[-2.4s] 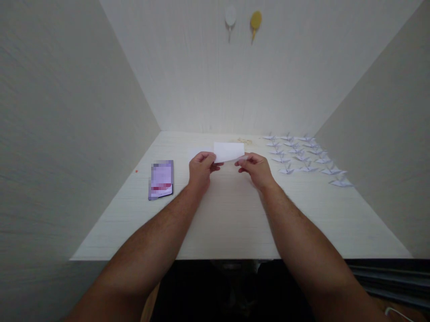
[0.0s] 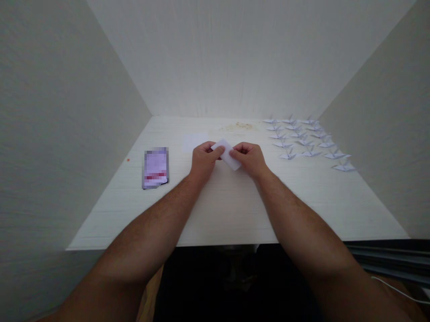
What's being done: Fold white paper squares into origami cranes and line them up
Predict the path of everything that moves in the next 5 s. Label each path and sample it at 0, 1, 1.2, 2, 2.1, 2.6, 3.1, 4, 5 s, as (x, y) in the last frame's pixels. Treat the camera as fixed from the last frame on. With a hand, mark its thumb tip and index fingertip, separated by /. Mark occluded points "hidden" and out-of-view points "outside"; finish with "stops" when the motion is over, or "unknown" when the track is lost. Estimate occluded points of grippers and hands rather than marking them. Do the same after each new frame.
white paper square: (226, 154) (226, 155) (226, 156) (228, 159) (229, 160) (231, 158) (229, 156) (232, 151) (238, 141)
left hand: (224, 147)/(222, 149) (223, 148)/(220, 150) (223, 147)/(220, 150) (226, 150)/(222, 154) (227, 151)/(223, 155) (223, 146)/(220, 150) (226, 147)/(221, 155) (229, 150)/(226, 158) (228, 152)/(224, 155)
right hand: (229, 152)/(232, 154) (228, 155)/(231, 157) (229, 155)/(232, 158) (228, 155)/(232, 158) (228, 155)/(233, 158) (230, 152)/(235, 156) (231, 150)/(236, 155) (234, 146)/(238, 151) (241, 140)/(245, 146)

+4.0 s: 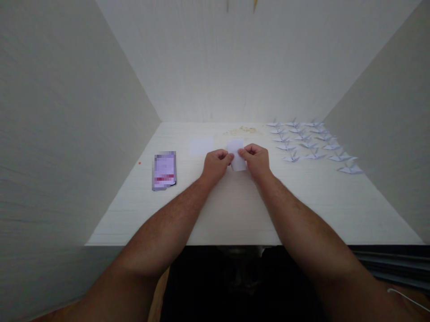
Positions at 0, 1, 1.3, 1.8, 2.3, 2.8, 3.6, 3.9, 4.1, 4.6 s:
white paper square: (236, 155) (242, 145) (235, 147) (233, 149) (236, 160) (236, 164) (235, 164) (237, 158) stops
left hand: (234, 154)/(231, 161) (233, 156)/(229, 158) (222, 148)/(221, 151) (227, 150)/(225, 152) (234, 157)/(231, 159) (233, 156)/(231, 159) (233, 156)/(230, 160) (228, 154)/(225, 159) stops
right hand: (239, 150)/(242, 155) (245, 144)/(250, 150) (238, 151)/(242, 154) (236, 154)/(239, 155) (236, 156)/(237, 156) (236, 154)/(237, 157) (238, 151)/(242, 157) (247, 144)/(250, 151) (243, 146)/(246, 150) (240, 149)/(239, 153)

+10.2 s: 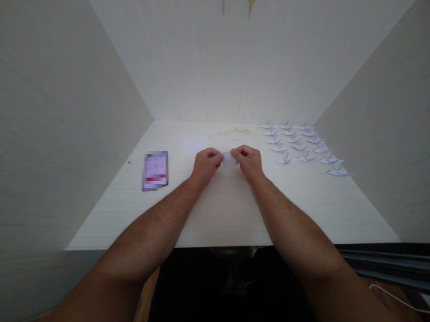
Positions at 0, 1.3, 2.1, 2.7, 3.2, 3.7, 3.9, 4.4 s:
white paper square: (228, 158) (226, 152) (224, 166) (224, 164) (224, 164) (222, 163) (224, 160) (226, 168)
right hand: (231, 150)/(233, 156) (232, 152)/(233, 155) (227, 160)/(229, 164) (226, 159)/(235, 164) (226, 158)/(231, 161) (227, 159)/(231, 161) (229, 157)/(233, 160) (228, 160)/(231, 164)

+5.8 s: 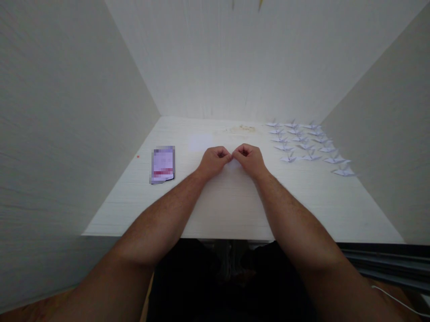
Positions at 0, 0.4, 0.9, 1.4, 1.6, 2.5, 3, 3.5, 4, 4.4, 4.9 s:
white paper square: (234, 163) (235, 162) (236, 157) (236, 156) (236, 156) (236, 150) (233, 155) (232, 158) (232, 160) (230, 161) (225, 162)
left hand: (233, 156)/(229, 160) (235, 155)/(228, 160) (230, 146)/(228, 153) (234, 153)/(229, 152) (233, 153)/(229, 153) (225, 147)/(224, 148) (230, 154)/(229, 151) (229, 154)/(229, 154) (229, 155)/(227, 157) (227, 156)/(225, 158) (224, 156)/(222, 156)
right hand: (234, 153)/(236, 157) (235, 152)/(237, 156) (238, 147)/(239, 150) (235, 147)/(240, 147) (235, 146)/(236, 148) (240, 146)/(238, 151) (238, 148)/(236, 152) (237, 150)/(237, 155) (236, 152)/(237, 156) (235, 155)/(234, 159) (232, 157)/(228, 154)

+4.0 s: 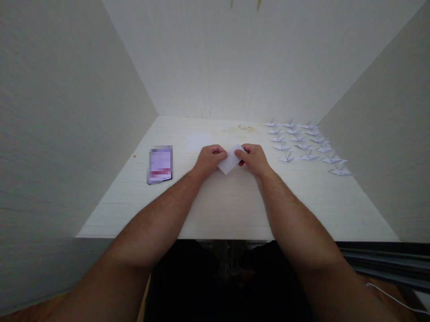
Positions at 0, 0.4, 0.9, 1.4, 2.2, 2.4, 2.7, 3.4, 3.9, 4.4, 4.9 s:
white paper square: (230, 160) (229, 161) (224, 162) (223, 163) (223, 163) (223, 163) (224, 164) (226, 161) (225, 152) (227, 157) (229, 160)
left hand: (227, 155)/(226, 157) (226, 156)/(224, 158) (223, 155)/(220, 156) (223, 156)/(220, 156) (223, 155)/(221, 155) (226, 155)/(224, 156) (228, 156)/(225, 157) (229, 151)/(225, 154) (221, 146)/(218, 149) (227, 151)/(224, 153) (228, 153)/(225, 155)
right hand: (235, 151)/(236, 156) (234, 155)/(233, 159) (231, 157)/(227, 154) (232, 159)/(229, 157) (231, 158)/(229, 156) (231, 158)/(229, 156) (231, 159)/(229, 157) (231, 152)/(234, 156) (241, 145)/(242, 149) (234, 151)/(236, 154) (236, 152)/(240, 155)

